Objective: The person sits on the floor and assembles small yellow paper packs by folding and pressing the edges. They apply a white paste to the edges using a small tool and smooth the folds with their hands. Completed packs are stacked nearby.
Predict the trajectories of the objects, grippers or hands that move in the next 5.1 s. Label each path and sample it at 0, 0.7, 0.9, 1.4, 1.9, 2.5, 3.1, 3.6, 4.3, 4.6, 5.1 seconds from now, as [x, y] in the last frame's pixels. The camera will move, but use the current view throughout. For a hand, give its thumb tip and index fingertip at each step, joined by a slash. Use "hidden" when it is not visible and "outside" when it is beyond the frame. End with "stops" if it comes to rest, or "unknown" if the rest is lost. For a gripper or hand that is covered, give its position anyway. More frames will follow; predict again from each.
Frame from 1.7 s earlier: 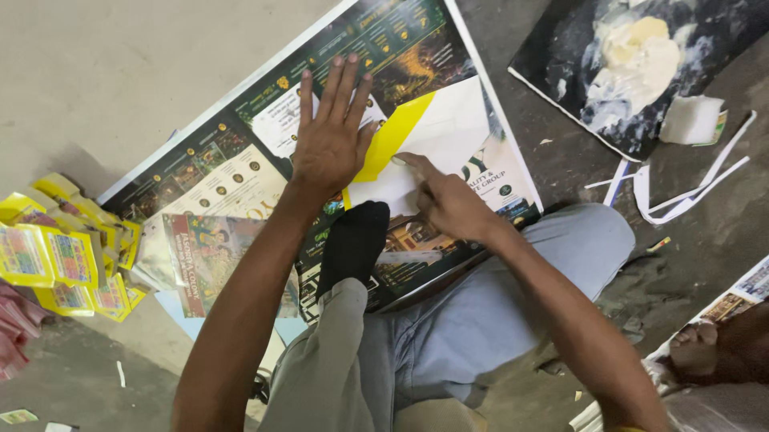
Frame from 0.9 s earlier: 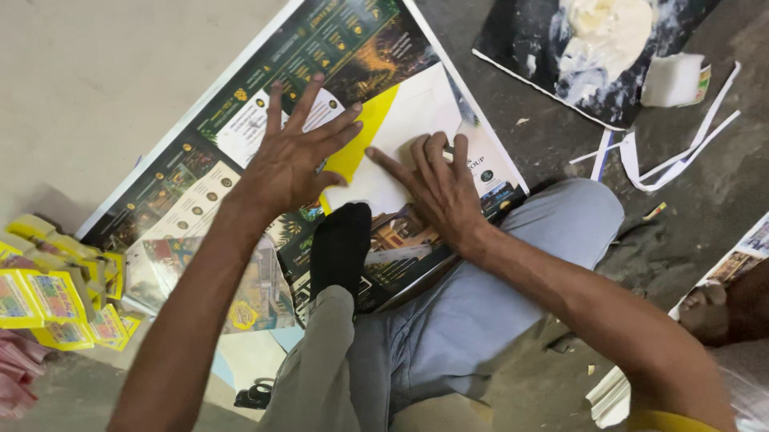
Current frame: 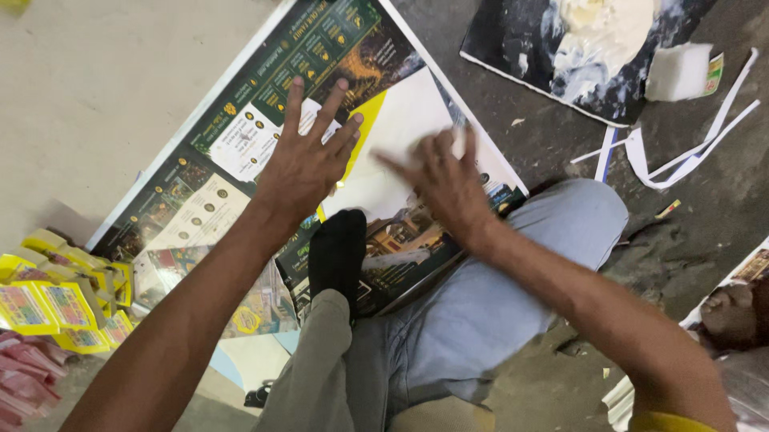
left hand: [330, 172]/[353, 135] [320, 184]/[340, 132] [319, 185]/[339, 135] [329, 178]/[356, 136] [336, 158]/[353, 137] [340, 165]/[335, 162] [336, 166]/[334, 167] [339, 164]/[330, 169] [337, 159]/[360, 133] [341, 162]/[361, 134] [341, 155]/[358, 137]
right hand: [424, 176]/[377, 146] [567, 132]/[572, 70] [574, 129]/[584, 77] [415, 198]/[377, 160] [423, 193]/[377, 172] [439, 155]/[388, 127] [459, 126]/[405, 103] [488, 98]/[422, 61] [404, 189]/[365, 158] [388, 210]/[370, 163] [409, 204]/[393, 156]

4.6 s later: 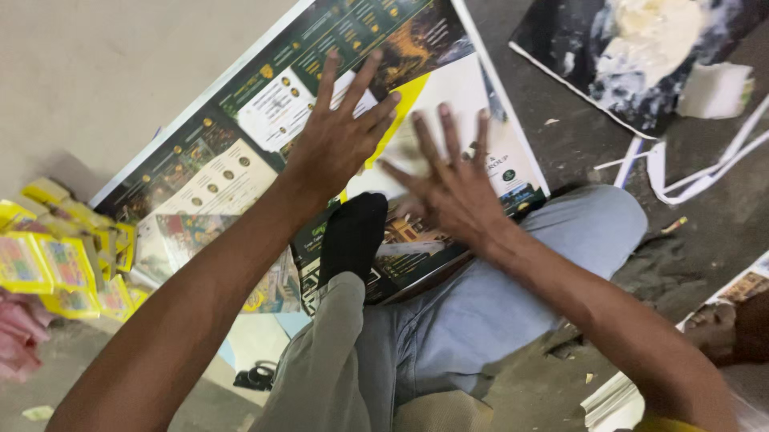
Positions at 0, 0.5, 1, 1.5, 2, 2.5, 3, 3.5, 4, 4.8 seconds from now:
left hand: [365, 143]/[389, 117] [367, 135]/[386, 119] [362, 130]/[378, 112] [349, 127]/[356, 119] [344, 133]/[334, 143] [346, 138]/[345, 130] [364, 172]/[376, 102] [386, 168]/[372, 102] [383, 168]/[359, 119] [382, 168]/[358, 130]
right hand: [406, 197]/[393, 148] [426, 194]/[417, 143] [412, 207]/[414, 155] [410, 216]/[412, 169] [445, 163]/[454, 128] [499, 144]/[508, 115] [541, 161]/[551, 119] [423, 211]/[411, 174] [480, 155]/[480, 108] [444, 194]/[444, 147]

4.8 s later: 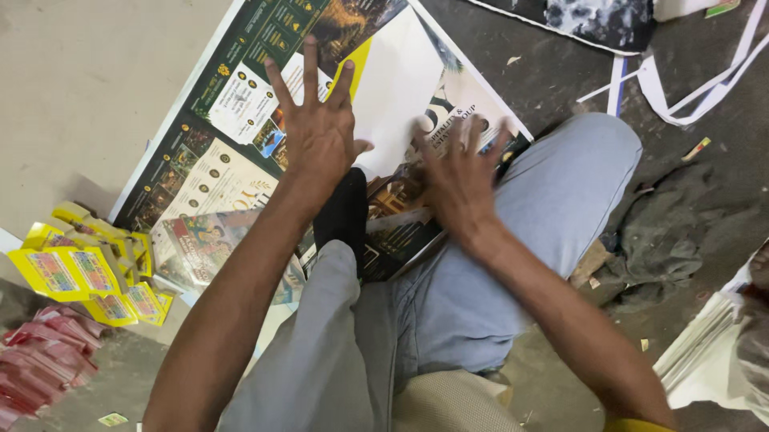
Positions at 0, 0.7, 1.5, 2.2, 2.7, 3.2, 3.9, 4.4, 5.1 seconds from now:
booklet with reddish cover: [216, 252] [216, 252] [216, 252] [216, 252] [216, 252] [234, 268] [192, 258] [395, 106] [367, 115]
dark grey rag: [658, 228] [658, 228] [658, 228] [655, 254] [647, 218] [661, 211] [656, 233] stops
left hand: [366, 150]/[335, 117] [358, 158]/[332, 118] [346, 152]/[322, 76] [295, 136]/[262, 73] [293, 201]/[240, 169] [296, 252]/[227, 247] [225, 263]/[213, 254] [310, 127]/[312, 107] [400, 161]/[389, 143]
right hand: [429, 163]/[417, 115] [382, 183]/[393, 145] [436, 121]/[445, 78] [603, 241]/[616, 240] [617, 248]/[623, 247] [646, 220]/[697, 218] [418, 148]/[396, 140] [473, 81]/[505, 43] [326, 73]/[345, 29]

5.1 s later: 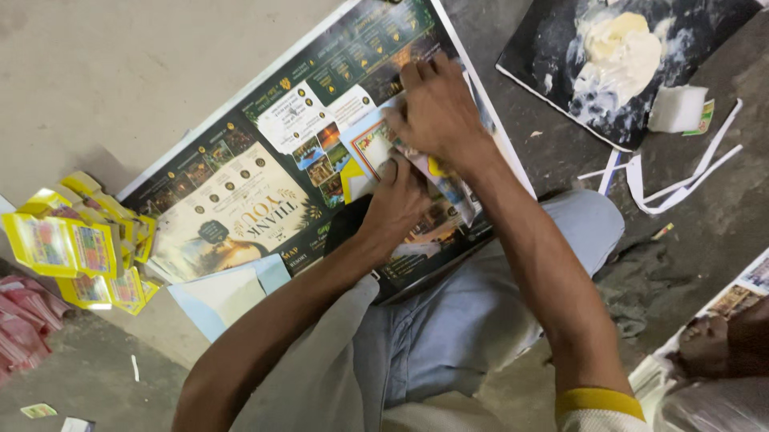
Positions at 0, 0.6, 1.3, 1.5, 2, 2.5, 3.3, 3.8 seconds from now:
stack of yellow paper pack blanks: [356, 180] [356, 180] [336, 147] [314, 112] [320, 108] [323, 112] [329, 114] [331, 118]
booklet with reddish cover: [402, 150] [403, 146] [279, 169] [262, 138] [256, 126] stops
left hand: [413, 194]/[406, 176] [416, 191]/[410, 165] [317, 158]/[328, 139] [246, 110]/[266, 91] [257, 202]/[242, 167] [298, 210]/[297, 196] [318, 213]/[312, 195] [316, 213]/[314, 191]
right hand: [376, 106]/[401, 72] [458, 120]/[443, 101] [324, 217]/[353, 136] [284, 174]/[295, 96] [310, 180]/[296, 145] [306, 184]/[292, 143] [309, 184]/[299, 132] [312, 175]/[300, 129]

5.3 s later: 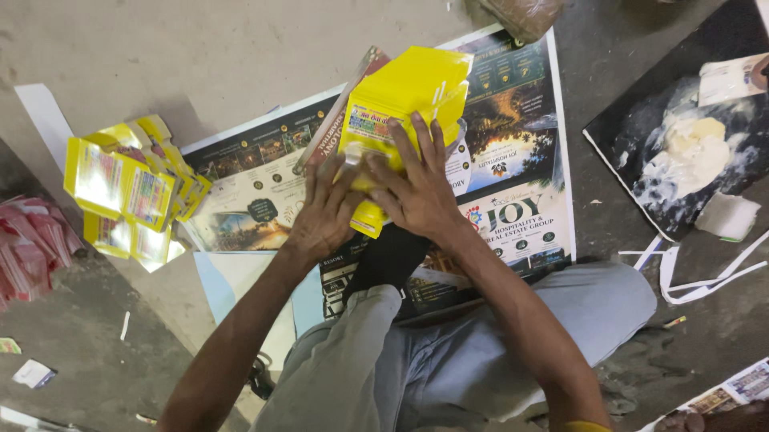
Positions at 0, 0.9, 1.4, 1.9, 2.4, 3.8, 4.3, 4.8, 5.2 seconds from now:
left hand: [357, 213]/[359, 189] [362, 207]/[367, 184] [352, 203]/[363, 181] [362, 213]/[363, 184] [359, 208]/[368, 181] [371, 212]/[376, 184] [370, 206]/[374, 181] [370, 209]/[378, 179] [374, 212]/[378, 176]
right hand: [369, 184]/[372, 141] [380, 182]/[387, 133] [377, 180]/[383, 138] [379, 179]/[383, 138] [378, 177]/[380, 138] [393, 167]/[399, 124] stops

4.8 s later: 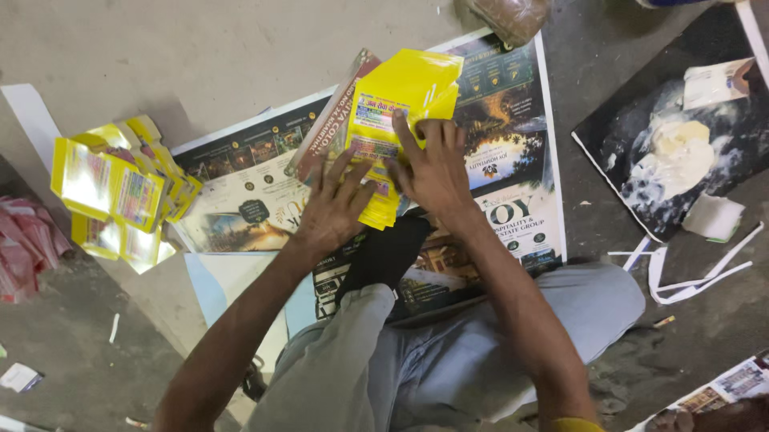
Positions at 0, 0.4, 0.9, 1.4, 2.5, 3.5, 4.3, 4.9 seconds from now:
left hand: [363, 211]/[370, 181] [367, 214]/[371, 178] [370, 211]/[377, 177] [377, 213]/[380, 176] [373, 208]/[378, 177] [381, 208]/[382, 175] [392, 208]/[386, 166] [385, 206]/[387, 170]
right hand: [388, 168]/[390, 128] [385, 169]/[390, 127] [387, 168]/[392, 130] [390, 167]/[395, 125] [393, 165]/[405, 124] [396, 168]/[408, 123] [397, 154]/[406, 111] [399, 156]/[405, 117]

